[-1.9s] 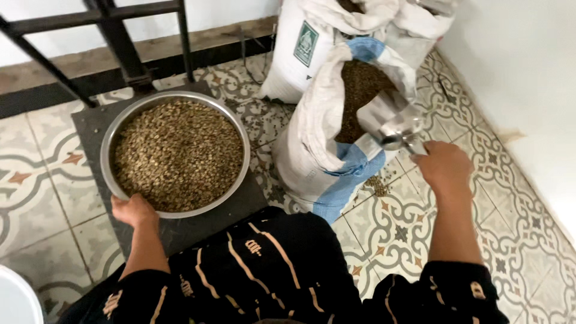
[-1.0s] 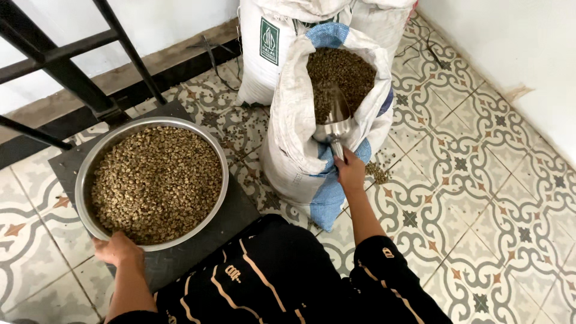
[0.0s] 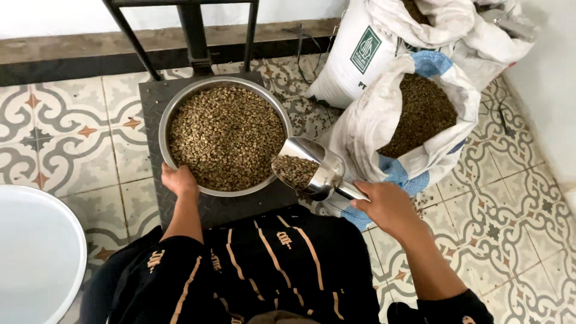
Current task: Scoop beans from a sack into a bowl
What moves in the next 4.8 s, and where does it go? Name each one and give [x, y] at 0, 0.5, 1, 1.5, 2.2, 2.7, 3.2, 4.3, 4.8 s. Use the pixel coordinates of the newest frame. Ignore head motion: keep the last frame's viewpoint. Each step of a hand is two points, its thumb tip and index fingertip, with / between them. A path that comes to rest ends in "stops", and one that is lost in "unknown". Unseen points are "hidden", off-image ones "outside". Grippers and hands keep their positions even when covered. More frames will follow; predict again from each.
metal scoop: [311, 170] [306, 119] [441, 140] [406, 154] [412, 144] [374, 151] [285, 141] [411, 164] [398, 150]
left hand: [183, 170]/[174, 161] [186, 169]/[172, 161] [180, 174]/[171, 162] [181, 176]/[173, 164] [181, 168]/[161, 161] [182, 169]/[172, 159] [183, 169]/[172, 160] [180, 174]/[173, 160] [178, 175]/[167, 161]
right hand: [355, 203]/[353, 185] [337, 151]/[346, 142] [461, 178]/[472, 195] [411, 176]/[419, 173] [404, 188]/[413, 181] [401, 206]/[407, 185] [318, 172]/[321, 153] [428, 183]/[433, 185] [395, 176]/[398, 171]

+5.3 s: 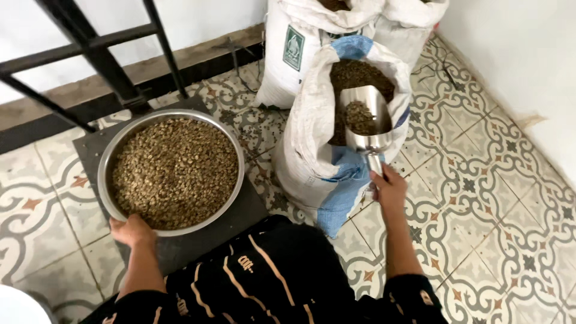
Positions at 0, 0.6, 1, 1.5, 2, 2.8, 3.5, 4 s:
metal scoop: [366, 124] [239, 178] [207, 148] [282, 98] [355, 149] [350, 129] [280, 166] [230, 149]
left hand: [137, 215]/[109, 216] [139, 214]/[118, 208] [137, 214]/[122, 208] [132, 218]/[126, 211] [132, 219]/[121, 211] [133, 224]/[120, 213] [137, 214]/[122, 208] [136, 214]/[124, 208]
right hand: [371, 173]/[377, 163] [290, 201]/[287, 180] [247, 171]/[248, 151] [323, 148]/[326, 124] [380, 162]/[387, 163] [349, 173]/[357, 162] [325, 205]/[325, 183] [270, 173]/[270, 154]

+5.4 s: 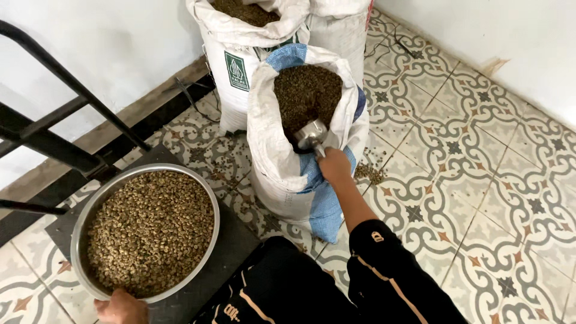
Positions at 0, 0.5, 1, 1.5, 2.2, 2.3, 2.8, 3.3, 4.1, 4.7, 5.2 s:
metal scoop: [312, 137] [317, 129] [275, 172] [168, 230] [190, 142] [247, 116] [327, 141] [303, 140] [310, 132] [169, 209] [139, 190]
left hand: [120, 293]/[107, 291] [124, 292]/[106, 286] [128, 279]/[104, 280] [124, 281]/[109, 278] [124, 281]/[111, 280] [120, 285]/[112, 284] [114, 285]/[106, 285] [113, 288]/[99, 284] [116, 281]/[102, 285] [116, 281]/[114, 281] [115, 281]/[109, 279]
right hand: [319, 156]/[325, 162] [336, 169]/[339, 157] [330, 206]/[326, 185] [217, 235]/[213, 214] [255, 175]/[249, 143] [304, 158]/[304, 135] [349, 148]/[355, 150] [311, 160]/[314, 163] [336, 183]/[338, 171] [214, 217]/[216, 197] [190, 202]/[188, 178]

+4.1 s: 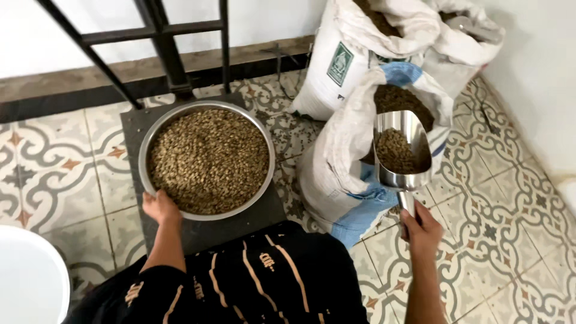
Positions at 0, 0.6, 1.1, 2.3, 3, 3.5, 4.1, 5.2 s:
metal scoop: [401, 154] [255, 156] [246, 128] [378, 156] [402, 161] [258, 180] [233, 130] [386, 164]
left hand: [160, 191]/[146, 189] [162, 192]/[159, 191] [162, 191]/[156, 187] [158, 196]/[148, 183] [156, 189]/[140, 187] [158, 189]/[150, 187] [160, 190]/[154, 187] [153, 194]/[148, 189]
right hand: [402, 210]/[408, 201] [292, 183]/[297, 167] [284, 160]/[291, 139] [377, 179]/[375, 185] [417, 221]/[422, 208] [304, 209]/[304, 190] [268, 158]/[271, 139] [392, 178]/[397, 188]

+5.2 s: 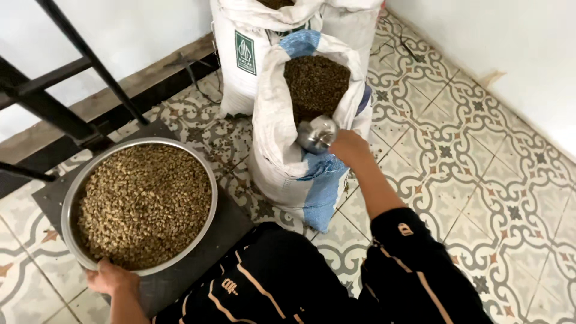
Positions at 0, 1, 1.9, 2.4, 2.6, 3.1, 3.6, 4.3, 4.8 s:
metal scoop: [317, 135] [319, 129] [121, 197] [151, 141] [269, 95] [308, 137] [306, 117] [260, 154] [181, 171]
right hand: [327, 146]/[335, 153] [352, 181]/[356, 164] [175, 207]/[171, 183] [217, 172]/[213, 142] [317, 146]/[320, 126] [331, 152]/[333, 155] [312, 149]/[315, 155] [312, 192]/[309, 172] [224, 188]/[229, 172]

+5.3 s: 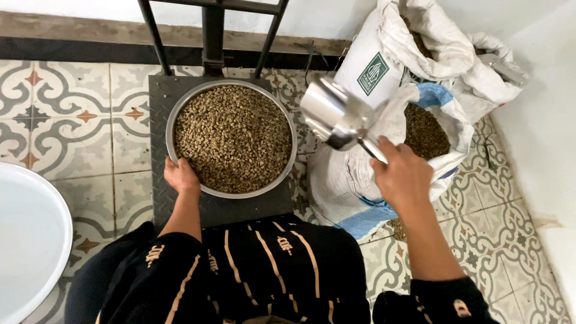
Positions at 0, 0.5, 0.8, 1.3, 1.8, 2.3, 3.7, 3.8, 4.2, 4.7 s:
metal scoop: [336, 115] [429, 180] [406, 170] [408, 160] [417, 173] [293, 173] [408, 180] [404, 173] [398, 163] [435, 171]
left hand: [182, 163]/[178, 160] [177, 163]/[176, 159] [178, 163]/[173, 163] [175, 164]/[170, 165] [176, 157]/[167, 153] [179, 157]/[174, 155] [173, 162]/[172, 163] [173, 163]/[170, 162] [175, 161]/[171, 162] [175, 160]/[172, 158]
right hand: [374, 160]/[382, 141] [447, 205]/[453, 212] [406, 189]/[414, 189] [397, 194]/[397, 192] [434, 232]/[441, 218] [338, 204]/[336, 186] [426, 202]/[432, 208] [412, 194]/[415, 196] [392, 189]/[388, 192] [439, 227]/[448, 217]

